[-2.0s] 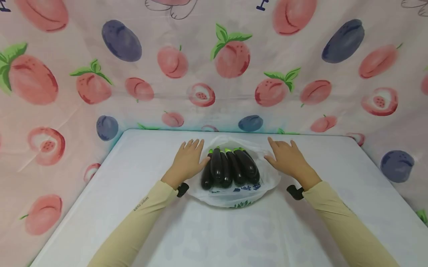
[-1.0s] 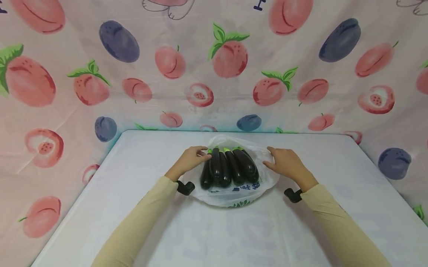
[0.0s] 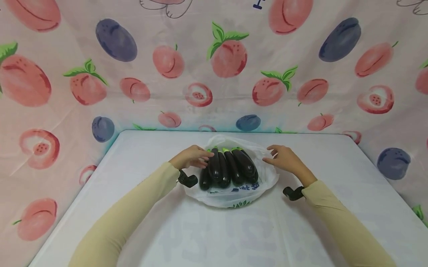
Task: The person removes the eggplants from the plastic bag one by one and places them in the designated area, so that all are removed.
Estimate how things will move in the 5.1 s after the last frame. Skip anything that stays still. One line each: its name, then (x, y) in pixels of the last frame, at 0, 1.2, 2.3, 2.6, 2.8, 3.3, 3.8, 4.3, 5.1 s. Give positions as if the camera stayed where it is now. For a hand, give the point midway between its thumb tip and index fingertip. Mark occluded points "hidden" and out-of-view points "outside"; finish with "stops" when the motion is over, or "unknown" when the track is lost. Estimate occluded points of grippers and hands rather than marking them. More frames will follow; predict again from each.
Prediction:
dark purple eggplant: (215, 165) (215, 165) (215, 165) (217, 165) (217, 165) (217, 163) (218, 161) (218, 159) (206, 147)
left hand: (212, 155) (215, 159) (216, 160) (217, 159) (218, 159) (218, 158) (219, 157) (218, 156) (205, 144)

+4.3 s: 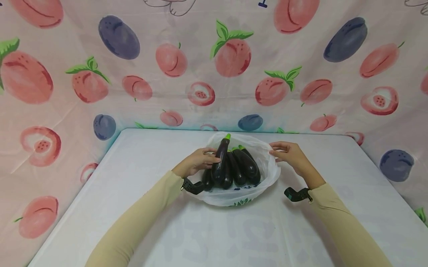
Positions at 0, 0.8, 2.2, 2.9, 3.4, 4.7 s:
dark purple eggplant: (220, 159) (208, 147) (163, 138) (141, 140) (131, 146) (133, 154)
left hand: (220, 155) (207, 143) (163, 134) (142, 136) (132, 142) (134, 149)

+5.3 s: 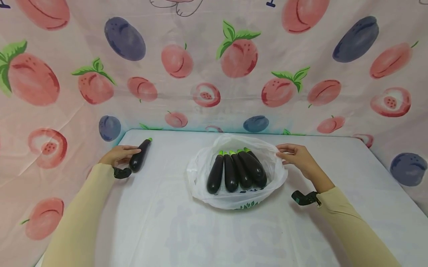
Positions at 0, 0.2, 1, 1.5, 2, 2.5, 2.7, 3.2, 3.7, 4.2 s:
left hand: (141, 150) (142, 150) (136, 148) (133, 145) (132, 141) (136, 137) (140, 136) (157, 134) (174, 138) (190, 147)

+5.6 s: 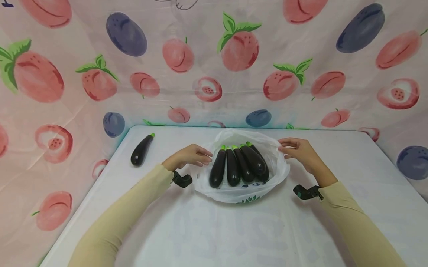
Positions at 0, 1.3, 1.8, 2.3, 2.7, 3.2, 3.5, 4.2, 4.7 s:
left hand: (212, 158) (216, 164) (219, 164) stops

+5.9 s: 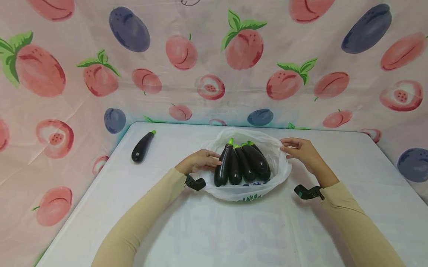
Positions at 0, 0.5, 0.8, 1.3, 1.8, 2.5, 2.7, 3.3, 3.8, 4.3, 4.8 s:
dark purple eggplant: (223, 164) (222, 163) (222, 161) (220, 159) (215, 156) (203, 152) (198, 150) (186, 144) (175, 141) (164, 139) (160, 140)
left hand: (222, 160) (221, 160) (221, 157) (218, 155) (213, 152) (201, 147) (197, 146) (185, 141) (174, 138) (164, 136) (159, 137)

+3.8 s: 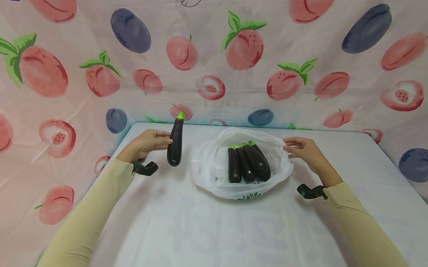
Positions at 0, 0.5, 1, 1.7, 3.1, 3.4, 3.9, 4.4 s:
dark purple eggplant: (176, 141) (165, 139) (161, 140) (163, 144) (166, 147) (167, 148) stops
left hand: (175, 138) (165, 136) (160, 137) (162, 141) (167, 144) (168, 144) (170, 144) (171, 145)

